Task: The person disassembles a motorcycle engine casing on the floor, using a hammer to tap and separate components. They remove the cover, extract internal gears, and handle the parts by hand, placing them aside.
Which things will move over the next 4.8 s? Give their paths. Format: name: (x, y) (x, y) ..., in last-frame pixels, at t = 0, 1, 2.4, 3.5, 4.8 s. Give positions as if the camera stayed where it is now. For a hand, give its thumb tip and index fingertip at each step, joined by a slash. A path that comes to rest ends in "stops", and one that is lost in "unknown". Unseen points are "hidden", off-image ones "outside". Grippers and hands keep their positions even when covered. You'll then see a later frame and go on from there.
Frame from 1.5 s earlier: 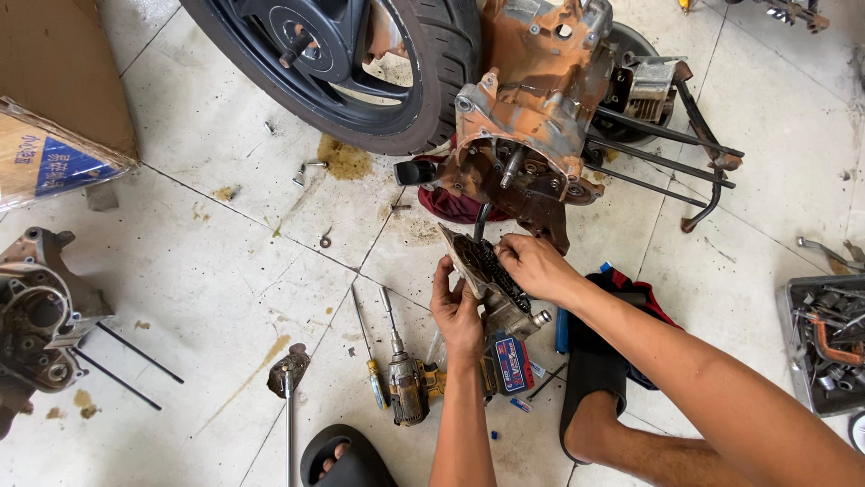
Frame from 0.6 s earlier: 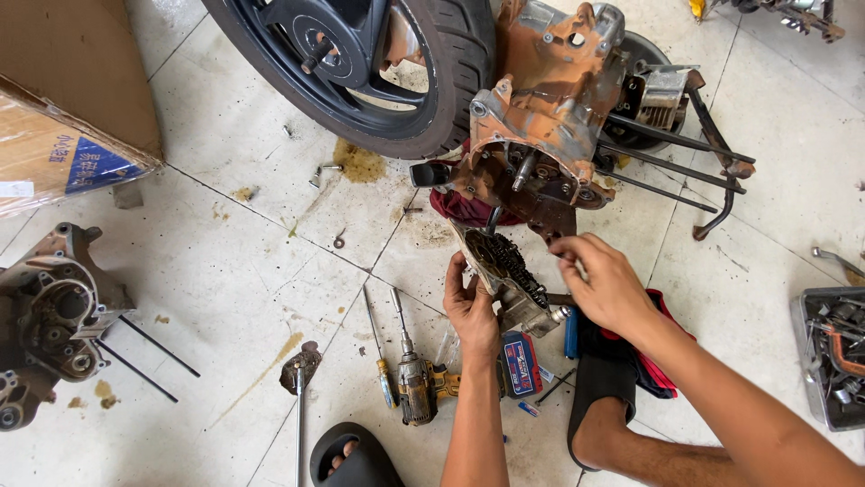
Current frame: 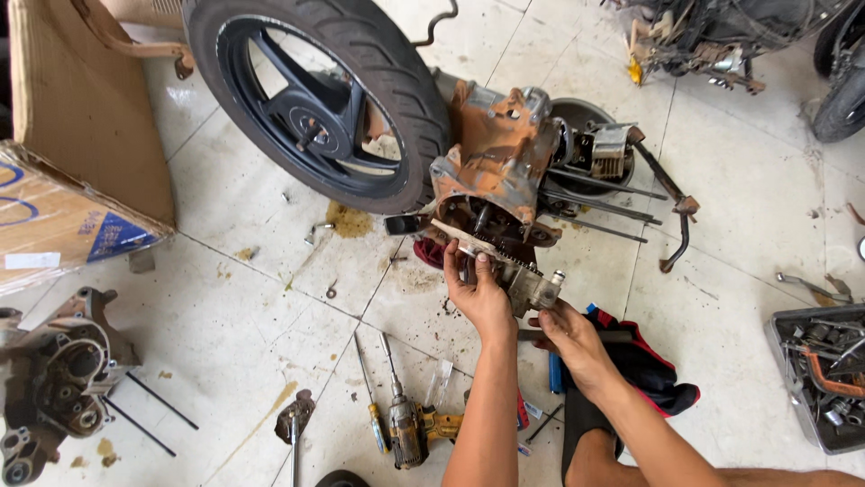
grey metal engine cover with gears: (507, 271) (514, 258) (512, 251) (520, 239) (524, 239)
left hand: (480, 262)/(458, 249) (489, 243)/(462, 232) (491, 235)/(465, 221) (491, 221)/(472, 208) (548, 294)/(504, 215)
right hand: (542, 320)/(531, 308) (549, 289)/(539, 289) (546, 282)/(530, 290) (565, 268)/(554, 275) (554, 203)/(589, 184)

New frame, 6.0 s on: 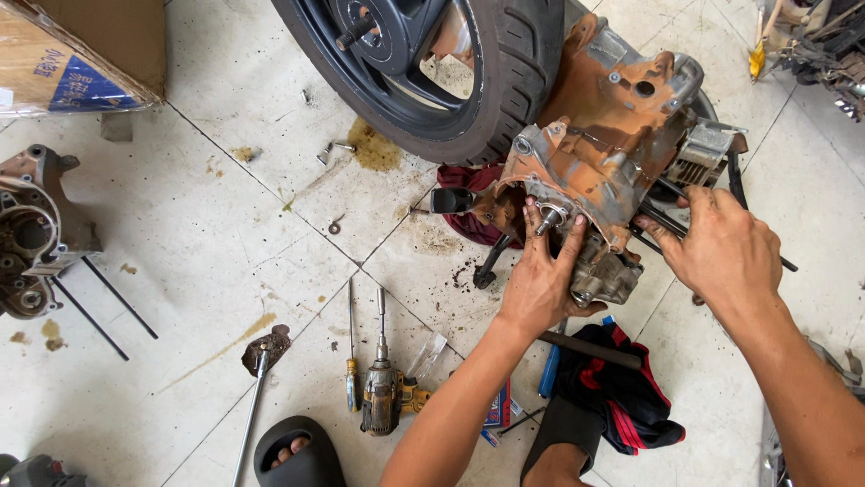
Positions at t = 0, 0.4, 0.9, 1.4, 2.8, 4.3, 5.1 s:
rusty engine casing with rear wheel: (595, 129) (598, 133) (594, 136) (592, 135) (589, 138) (577, 137) (556, 129)
left hand: (605, 321)/(582, 222) (618, 316)/(576, 227) (600, 306)/(575, 228) (608, 321)/(579, 229) (611, 314)/(574, 228) (415, 167)/(431, 211) (369, 141)/(391, 200)
right hand: (641, 228)/(690, 206) (641, 234)/(684, 216) (651, 241)/(683, 214) (657, 248)/(681, 216) (645, 227)/(681, 214) (684, 247)/(684, 219) (664, 247)/(655, 208)

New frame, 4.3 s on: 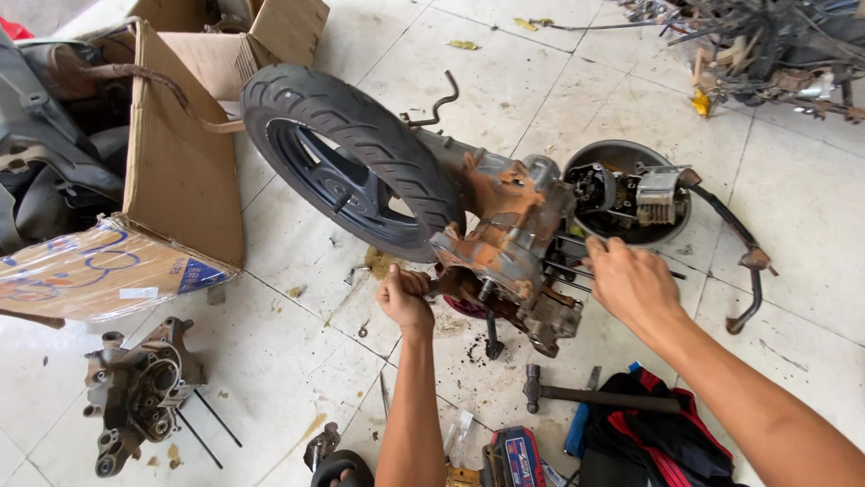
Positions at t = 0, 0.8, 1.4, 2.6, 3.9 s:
rusty engine casing with rear wheel: (487, 223) (463, 226) (450, 229) (443, 225) (477, 228)
left hand: (390, 272)/(409, 300) (350, 264)/(371, 298) (354, 244)/(373, 276) (359, 244)/(371, 273) (395, 243)/(412, 275)
right hand: (603, 279)/(597, 257) (577, 282)/(565, 255) (578, 268)/(576, 260) (573, 267)/(568, 251) (642, 250)/(612, 219)

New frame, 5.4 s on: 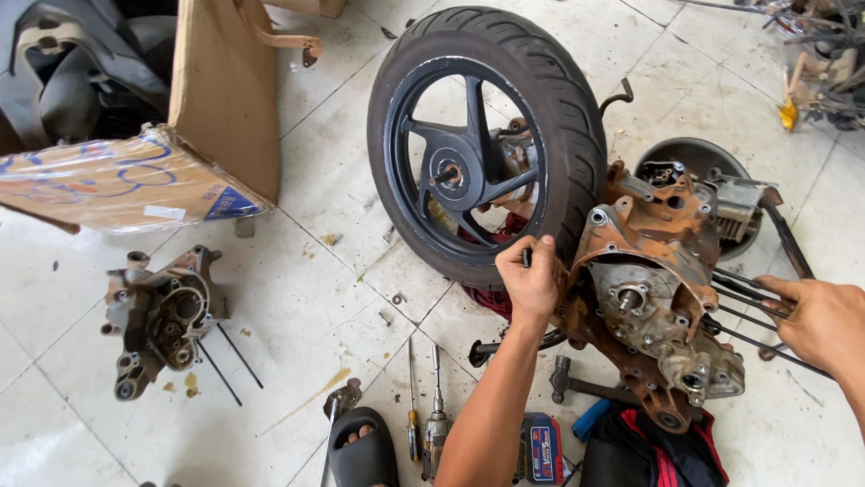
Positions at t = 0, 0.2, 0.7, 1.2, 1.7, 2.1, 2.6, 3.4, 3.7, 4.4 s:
grey metal engine cover with gears: (662, 333) (662, 333) (662, 333) (662, 333) (662, 333) (662, 333) (662, 333) (662, 333) (682, 399) (640, 386)
rusty engine casing with rear wheel: (608, 241) (617, 245) (620, 252) (590, 255) (595, 252) (590, 256) (589, 280) stops
ball-peen hammer: (601, 391) (601, 391) (601, 391) (601, 391) (601, 391) (601, 391) (601, 391) (601, 391) (601, 391) outside
left hand: (550, 241)/(545, 278) (559, 246)/(554, 282) (569, 236)/(554, 266) (576, 213)/(555, 234) (581, 210)/(563, 227) (585, 209)/(564, 235) (575, 232)/(566, 250) (565, 270)/(538, 249) (592, 376)/(590, 317) (558, 350)/(593, 316)
right hand: (774, 310)/(763, 288) (790, 337)/(765, 299) (747, 356)/(740, 325) (686, 355)/(687, 337) (679, 348)/(681, 333) (673, 353)/(675, 338) (690, 391)/(693, 356) (647, 444)/(648, 453) (627, 420)/(618, 396) outside

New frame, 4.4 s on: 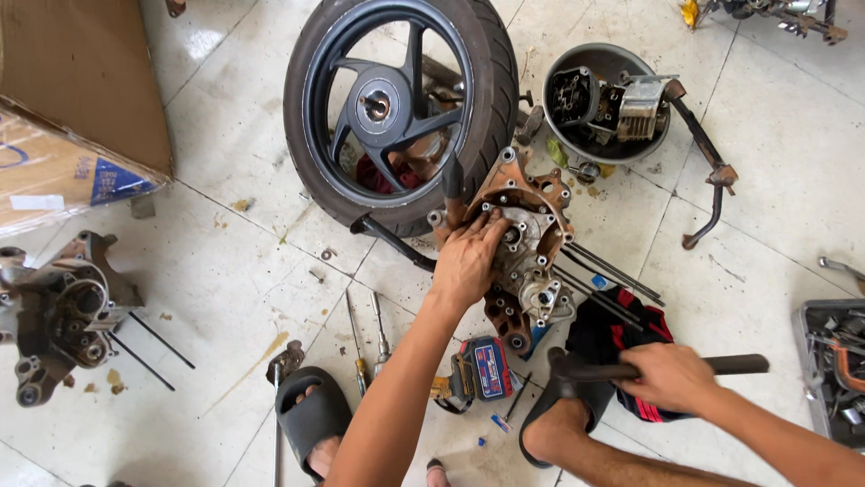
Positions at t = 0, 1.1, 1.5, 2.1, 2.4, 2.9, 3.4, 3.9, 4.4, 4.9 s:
grey metal engine cover with gears: (528, 264) (533, 271) (526, 270) (528, 274) (528, 277) (525, 241) (525, 238) (525, 233) (537, 242) (532, 262)
ball-peen hammer: (642, 369) (511, 214) (546, 216) (542, 257) (523, 257) (540, 291) (522, 315) (489, 315) (465, 312) (756, 334)
left hand: (482, 268)/(508, 226) (504, 274)/(502, 227) (497, 265)/(502, 229) (490, 267)/(503, 231) (488, 267)/(503, 232) (501, 266)/(504, 231) (509, 277)/(504, 229) (508, 283)/(508, 224) (513, 264)/(512, 217) (507, 278)/(500, 224)
right hand: (618, 388)/(637, 383) (496, 221)/(513, 228) (510, 226)/(540, 232) (510, 271)/(507, 259) (499, 263)/(501, 259) (503, 302)/(501, 276) (485, 296)/(484, 299) (486, 332)/(480, 303) (474, 319)/(457, 290) (727, 353)/(738, 378)

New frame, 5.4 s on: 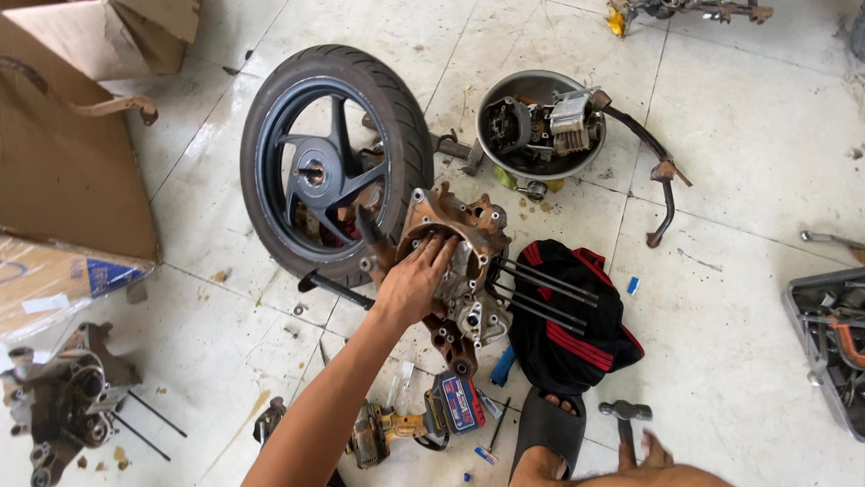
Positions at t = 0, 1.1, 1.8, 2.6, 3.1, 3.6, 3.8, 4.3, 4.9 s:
grey metal engine cover with gears: (466, 288) (462, 301) (464, 304) (463, 305) (465, 308) (470, 302) (470, 299) (472, 296) (478, 283)
ball-peen hammer: (626, 433) (606, 374) (606, 374) (606, 374) (621, 433) (719, 406) (708, 343) (532, 302) (383, 316)
left hand: (438, 324)/(453, 242) (438, 322)/(446, 251) (441, 325)/(450, 253) (436, 329)/(444, 254) (435, 325)/(445, 255) (437, 322)/(454, 248) (434, 314)/(456, 247) (443, 310)/(459, 244) (447, 286)/(470, 239)
right hand: (618, 437)/(641, 421) (483, 352)/(490, 315) (488, 353)/(494, 315) (495, 348)/(505, 315) (607, 446)/(625, 444) (694, 418)/(693, 432) (693, 364)/(701, 350) (510, 321)/(509, 291) (354, 349)/(391, 353)

